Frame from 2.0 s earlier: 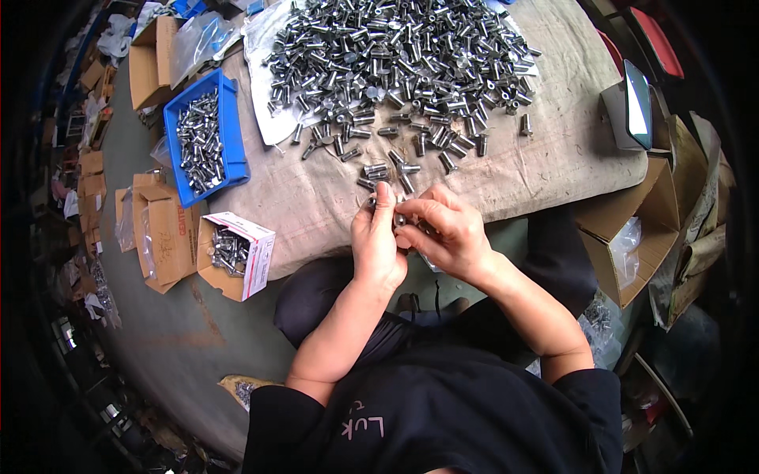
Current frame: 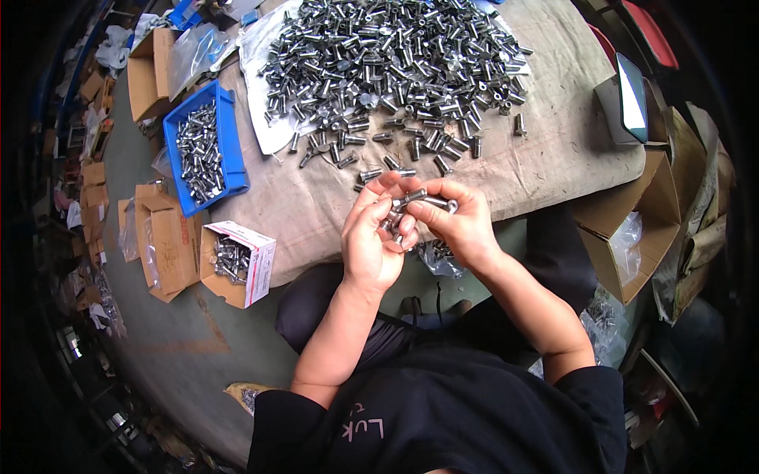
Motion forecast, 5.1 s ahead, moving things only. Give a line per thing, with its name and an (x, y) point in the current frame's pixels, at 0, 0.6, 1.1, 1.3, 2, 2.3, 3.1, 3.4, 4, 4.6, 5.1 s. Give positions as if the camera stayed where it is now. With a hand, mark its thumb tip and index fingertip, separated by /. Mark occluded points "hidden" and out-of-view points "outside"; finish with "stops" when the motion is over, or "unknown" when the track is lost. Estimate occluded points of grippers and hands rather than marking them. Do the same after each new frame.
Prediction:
handful of shiny steel bolts: (407, 210) (441, 213) (426, 197) (454, 196) (412, 219) (412, 224) (425, 230) (428, 216) (438, 179) (456, 199) hidden
left hand: (385, 197)/(395, 174) (403, 199)/(365, 152) (416, 204)/(395, 162) (378, 187)/(391, 173) (396, 216)/(396, 175) (396, 239)/(398, 180) (409, 191)/(403, 164) (464, 188)/(455, 165) (417, 152)/(450, 158) (440, 165)/(470, 177) (516, 382)/(509, 395)
right hand: (414, 207)/(410, 199) (445, 199)/(436, 190) (432, 193)/(428, 182) (461, 169)/(450, 163) (407, 215)/(397, 206) (405, 238)/(398, 213) (420, 230)/(401, 202) (468, 187)/(438, 179) (404, 176)/(410, 172) (426, 200)/(424, 187) (378, 219)/(381, 214)

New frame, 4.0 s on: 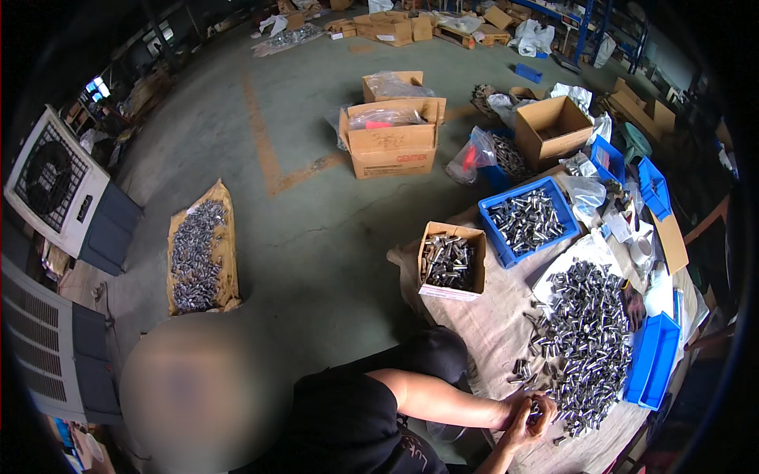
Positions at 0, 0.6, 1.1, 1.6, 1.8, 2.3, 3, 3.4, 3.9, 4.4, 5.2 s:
handful of shiny steel bolts: (534, 411) (529, 427) hidden hidden hidden hidden hidden (464, 415) (442, 420) (440, 425) (434, 427)
left hand: (543, 393)/(543, 412) (543, 410)/(542, 429) outside outside outside outside (490, 403)/(488, 415) (488, 404)/(488, 407) (457, 422)/(463, 416) (452, 430)/(461, 421) (458, 410)/(462, 419)
right hand: (538, 394)/(539, 396) (526, 411)/(538, 409) (502, 383)/(507, 385) (520, 437)/(511, 432) (529, 431)/(521, 426) (521, 447)/(519, 439) (502, 406)/(508, 396) (497, 423)/(510, 411) (462, 437)/(481, 429) (456, 440)/(464, 432) (455, 443)/(458, 439)

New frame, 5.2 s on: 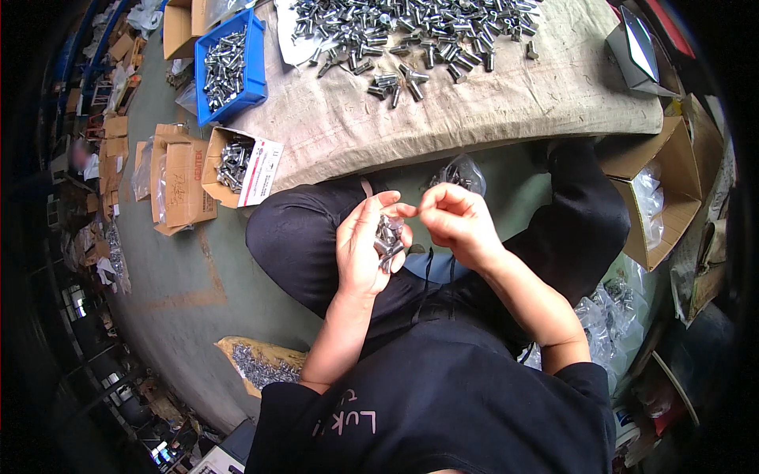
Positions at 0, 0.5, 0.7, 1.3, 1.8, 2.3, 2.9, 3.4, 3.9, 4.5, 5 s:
handful of shiny steel bolts: (388, 239) (405, 233) (421, 244) (382, 243) (386, 248) (387, 243) (389, 243) (386, 241) (386, 240) (403, 258) (414, 246)
left hand: (370, 200)/(396, 194) (387, 198)/(403, 201) (415, 204)/(425, 210) (390, 226)/(390, 208) (398, 234)/(396, 208) (393, 227)/(396, 215) (392, 225)/(395, 211) (405, 233)/(398, 207) (404, 232)/(398, 207) (379, 213)/(414, 209) (404, 217)/(416, 210)
right hand: (427, 216)/(426, 209) (412, 222)/(408, 210) (461, 182)/(448, 181) (410, 222)/(403, 196) (421, 220)/(415, 210) (421, 222)/(415, 209) (420, 223)/(414, 208) (422, 224)/(416, 207) (423, 224)/(416, 205) (408, 231)/(406, 228) (420, 213)/(416, 215)

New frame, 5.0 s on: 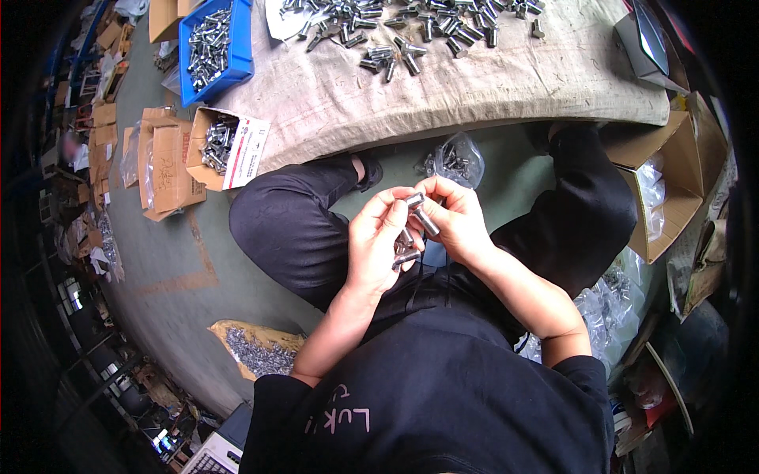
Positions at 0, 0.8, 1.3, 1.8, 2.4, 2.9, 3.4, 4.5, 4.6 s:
handful of shiny steel bolts: (409, 231) (403, 219) (406, 215) (397, 233) (419, 216) (422, 213) (428, 210) (434, 210) (435, 210)
left hand: (399, 200)/(412, 193) (402, 213)/(395, 193) (397, 219)/(395, 195) (374, 195)/(384, 177) (387, 204)/(392, 200) (394, 214)/(392, 191) (393, 208)/(394, 193) (389, 212)/(394, 203) (389, 212)/(393, 200)
right hand: (416, 195)/(412, 198) (415, 203)/(407, 198) (418, 209)/(409, 186) (425, 195)/(424, 204) (410, 215)/(408, 198) (413, 216)/(410, 196) (420, 208)/(414, 196) (420, 215)/(417, 197) (420, 215)/(417, 196)

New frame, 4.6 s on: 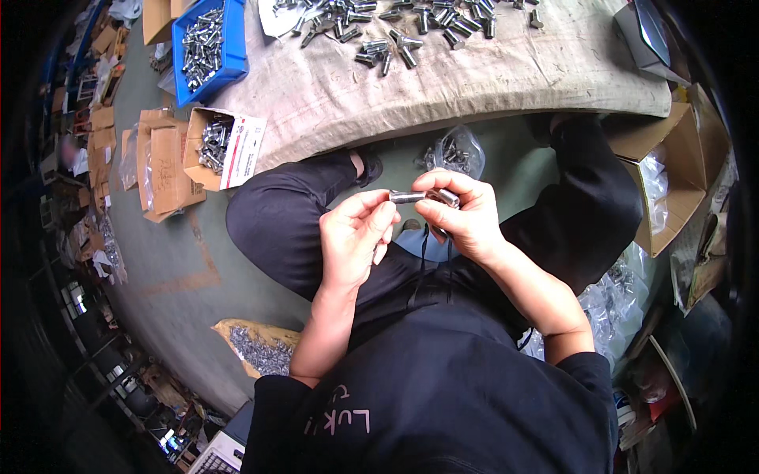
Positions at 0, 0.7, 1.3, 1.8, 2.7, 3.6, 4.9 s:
handful of shiny steel bolts: (434, 201) (429, 200) (418, 221) (422, 208) (431, 207) (416, 212) (439, 211)
left hand: (388, 204)/(392, 192) (400, 205)/(394, 183) (362, 190)/(367, 165) (360, 180)/(378, 176) (395, 213)/(392, 185) (386, 183)/(379, 165) (387, 192)/(379, 158)
right hand: (420, 206)/(416, 188) (416, 207)/(411, 186) (412, 204)/(402, 202) (406, 210)/(405, 202) (418, 209)/(413, 189) (393, 224)/(403, 206) (433, 185)/(424, 185)

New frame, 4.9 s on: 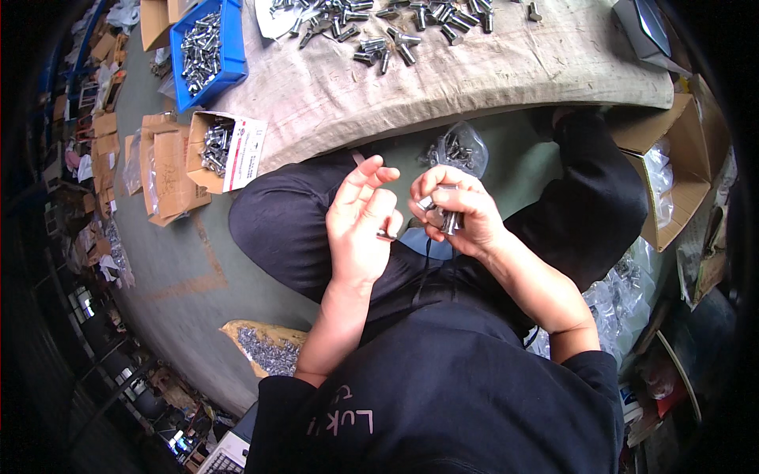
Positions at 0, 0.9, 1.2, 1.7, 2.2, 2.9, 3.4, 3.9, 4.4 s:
handful of shiny steel bolts: (441, 213) (425, 214) (434, 201) (444, 186) (453, 180) hidden hidden hidden hidden
left hand: (388, 196)/(379, 161) (395, 189)/(401, 185) (385, 185)/(391, 178) (395, 184)/(401, 178) (398, 186)/(404, 181) (437, 168)/(431, 153) (435, 171)/(428, 156) (415, 64)/(378, 23) outside
right hand: (434, 187)/(426, 188) (419, 188)/(410, 189) (430, 175)/(415, 179) (446, 161)/(438, 164) (456, 159)/(452, 159) (457, 146)/(464, 147) (479, 179)/(474, 178) (478, 180)/(475, 174) (462, 180)/(458, 171)

